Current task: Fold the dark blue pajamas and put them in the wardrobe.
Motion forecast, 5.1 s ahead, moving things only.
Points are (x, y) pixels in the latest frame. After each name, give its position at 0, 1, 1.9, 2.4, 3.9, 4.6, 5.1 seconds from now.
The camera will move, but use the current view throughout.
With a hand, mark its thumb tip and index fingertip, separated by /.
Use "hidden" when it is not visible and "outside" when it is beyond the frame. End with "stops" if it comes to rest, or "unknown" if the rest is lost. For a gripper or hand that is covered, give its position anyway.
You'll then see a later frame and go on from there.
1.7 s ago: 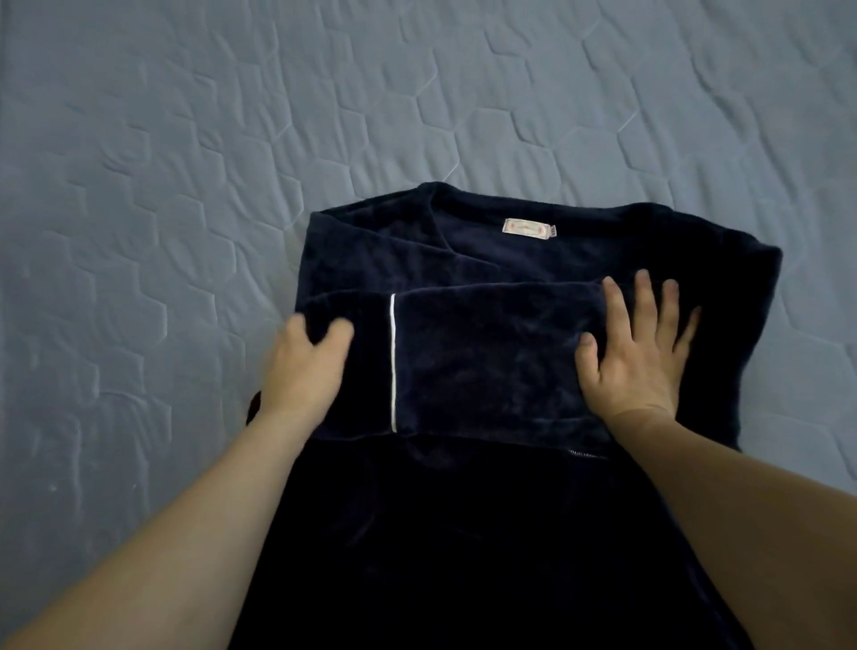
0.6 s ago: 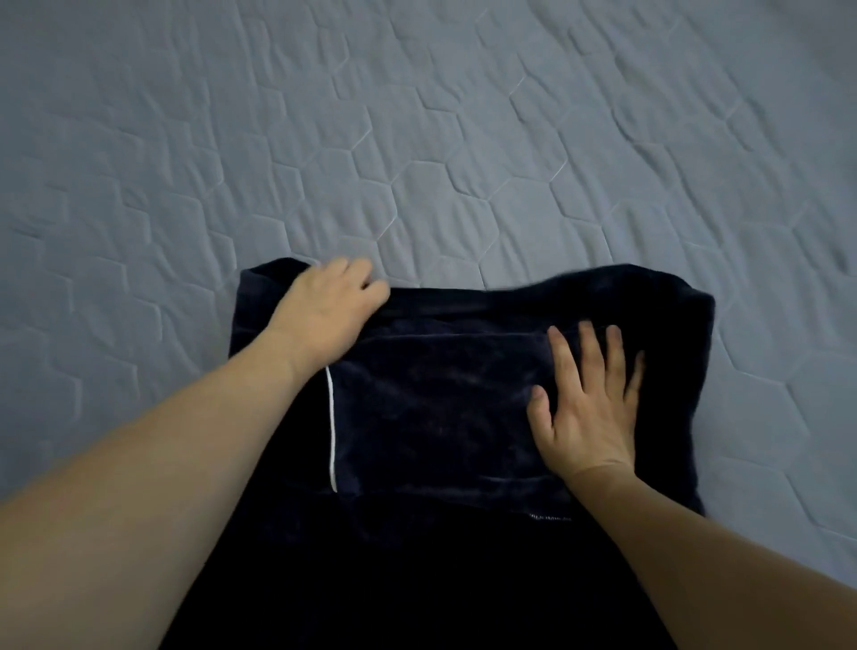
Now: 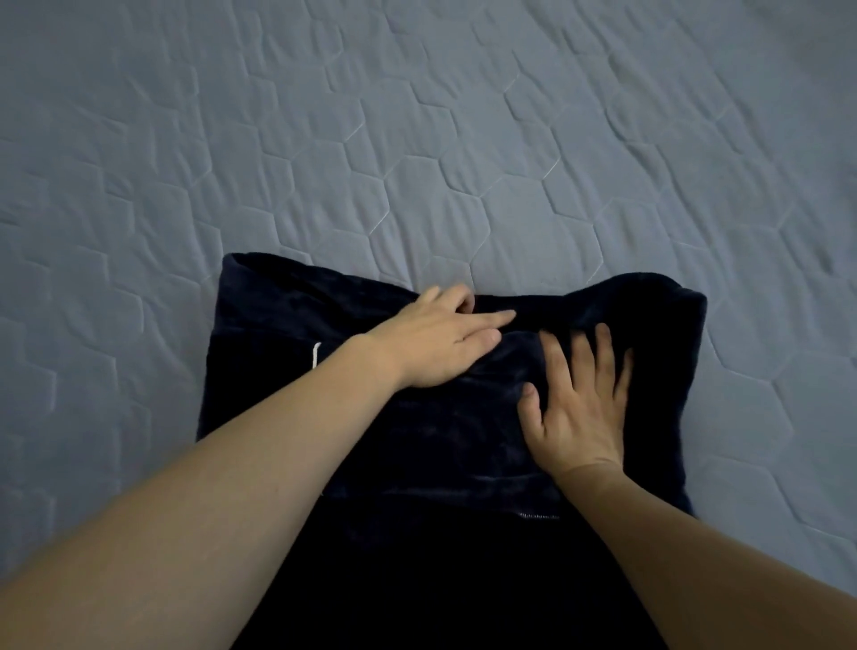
dark blue pajama top: (449, 469) (471, 508) (469, 515) (477, 522) (461, 492) (429, 616) outside
left hand: (493, 328)/(512, 307) (478, 391)/(477, 335) (371, 367)/(352, 335) (400, 375)/(401, 353) (430, 383)/(415, 322) (230, 615)/(153, 581) outside
right hand: (530, 381)/(551, 333) (538, 419)/(553, 356) (545, 433)/(547, 385) (566, 413)/(562, 382) (561, 338)/(575, 324) outside outside

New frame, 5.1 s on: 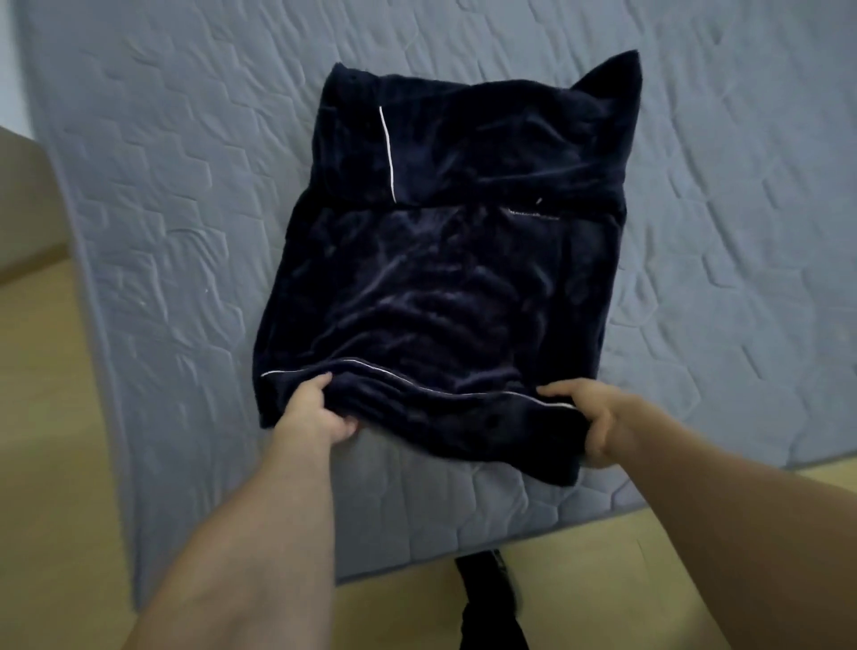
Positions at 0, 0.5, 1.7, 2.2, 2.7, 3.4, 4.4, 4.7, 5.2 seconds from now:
dark blue pajama top: (449, 268) (475, 162) (450, 187) (462, 168) (449, 174) (465, 153) hidden (483, 176) (396, 312)
left hand: (340, 371)/(347, 379) (346, 81)/(333, 89) (283, 53)/(253, 79) (444, 114)/(428, 89) (511, 104)/(504, 80) (554, 182)/(532, 121) outside (321, 264)/(343, 237) (265, 357)/(229, 380)
right hand: (531, 398)/(530, 415) (702, 110)/(653, 138) unknown

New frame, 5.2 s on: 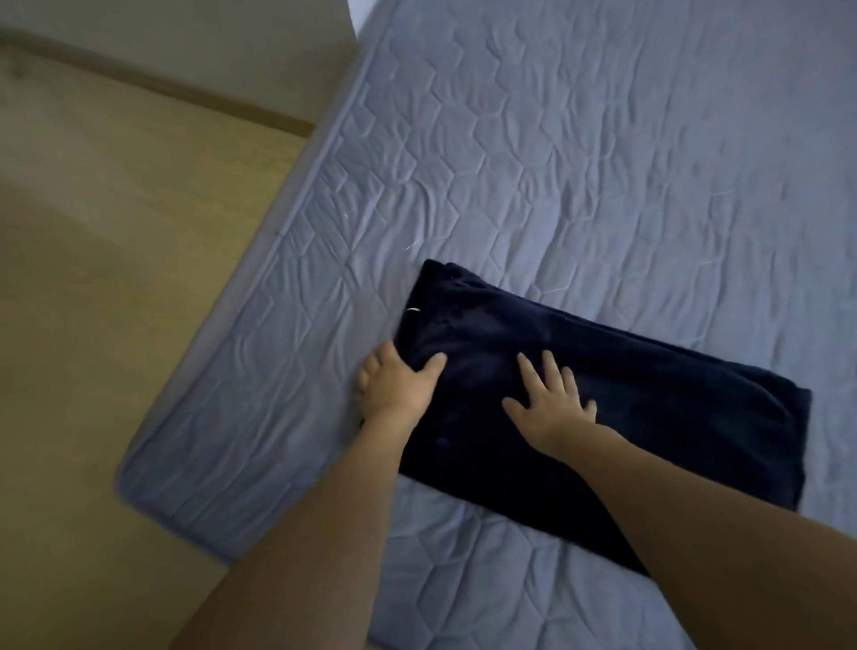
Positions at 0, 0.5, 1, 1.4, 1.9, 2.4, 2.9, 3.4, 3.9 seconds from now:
dark blue pajama top: (596, 409) (603, 435) (753, 465) (750, 482) (712, 471) (698, 465) (698, 461) (787, 469) hidden
left hand: (442, 351)/(380, 340) (488, 322)/(463, 314) outside/(824, 461) (785, 457)/(746, 392) (718, 370)/(674, 336) (669, 358)/(616, 342) (725, 512)/(708, 436) (769, 408)/(684, 407) unknown
right hand: (502, 398)/(517, 356) (622, 388)/(625, 363) outside (807, 409)/(806, 407) (797, 423)/(790, 423) (792, 410)/(771, 428) (805, 404)/(779, 423) outside/(831, 425) unknown

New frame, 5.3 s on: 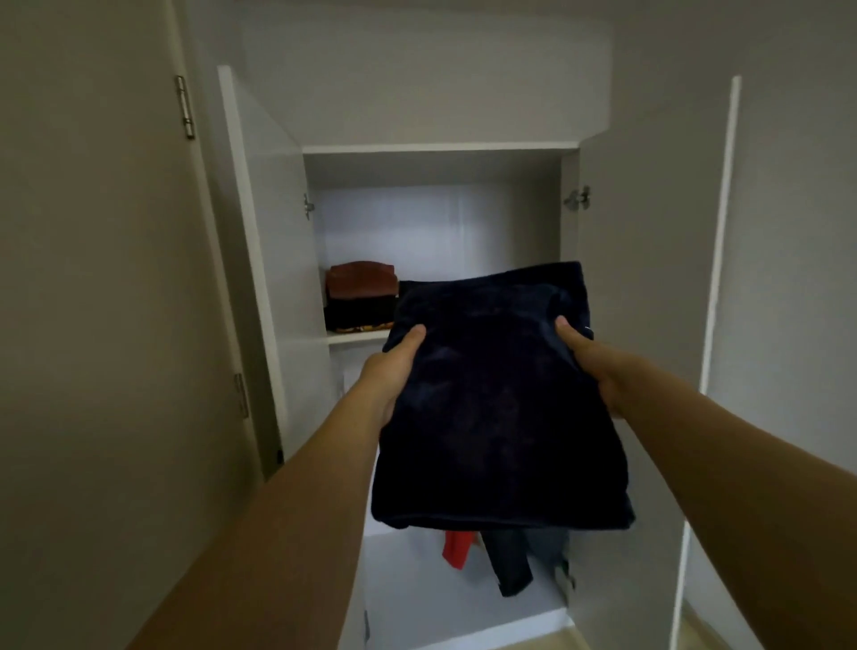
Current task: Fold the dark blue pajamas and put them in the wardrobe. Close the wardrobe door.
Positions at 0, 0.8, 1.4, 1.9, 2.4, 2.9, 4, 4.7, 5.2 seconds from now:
dark blue pajama top: (495, 409) (410, 239) (373, 305) (372, 309) (369, 322) (381, 301) (385, 287) hidden hidden
white wardrobe door: (288, 348) (288, 348) (288, 348) (288, 348) (288, 348) (288, 348) (349, 292) (436, 264) (412, 262)
left hand: (428, 318)/(421, 348) (383, 222)/(391, 229) (372, 283)/(362, 307) (370, 264)/(362, 266) (359, 285)/(347, 289) (352, 285)/(338, 275) (313, 308)/(307, 327) (467, 283)/(409, 265) (466, 279)/(419, 262)
right hand: (547, 316)/(538, 355) (436, 192)/(444, 201) (370, 263)/(372, 264) (377, 272)/(373, 271) (372, 285)/(368, 283) (354, 263)/(347, 254) (298, 233)/(286, 220) (454, 232)/(442, 214) (455, 243)/(448, 218)

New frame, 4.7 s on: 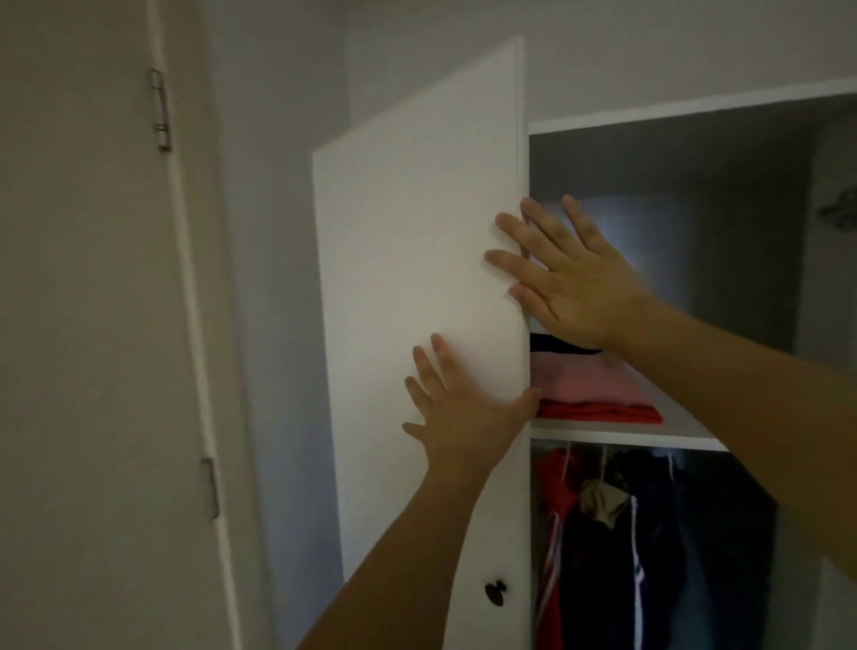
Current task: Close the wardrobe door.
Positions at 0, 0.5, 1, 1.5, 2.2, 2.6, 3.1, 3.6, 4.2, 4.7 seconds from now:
white wardrobe door: (428, 362) (430, 336) (420, 329) (459, 407) stops
white wardrobe door: (841, 496) (841, 496) (841, 496) (841, 496) outside outside outside (729, 389) (699, 365) (700, 363)
left hand: (541, 388)/(432, 338) (566, 362)/(479, 325) (564, 366)/(485, 326) (795, 433)/(691, 361) outside outside (815, 550)/(791, 452) (551, 419)/(573, 369) (553, 392)/(555, 345) (560, 389)/(555, 340)
right hand: (514, 282)/(498, 245) (547, 296)/(534, 250) (544, 313)/(539, 263) outside outside outside (855, 316)/(848, 235) (625, 435)/(655, 338) (583, 419)/(624, 335) (583, 415)/(620, 337)

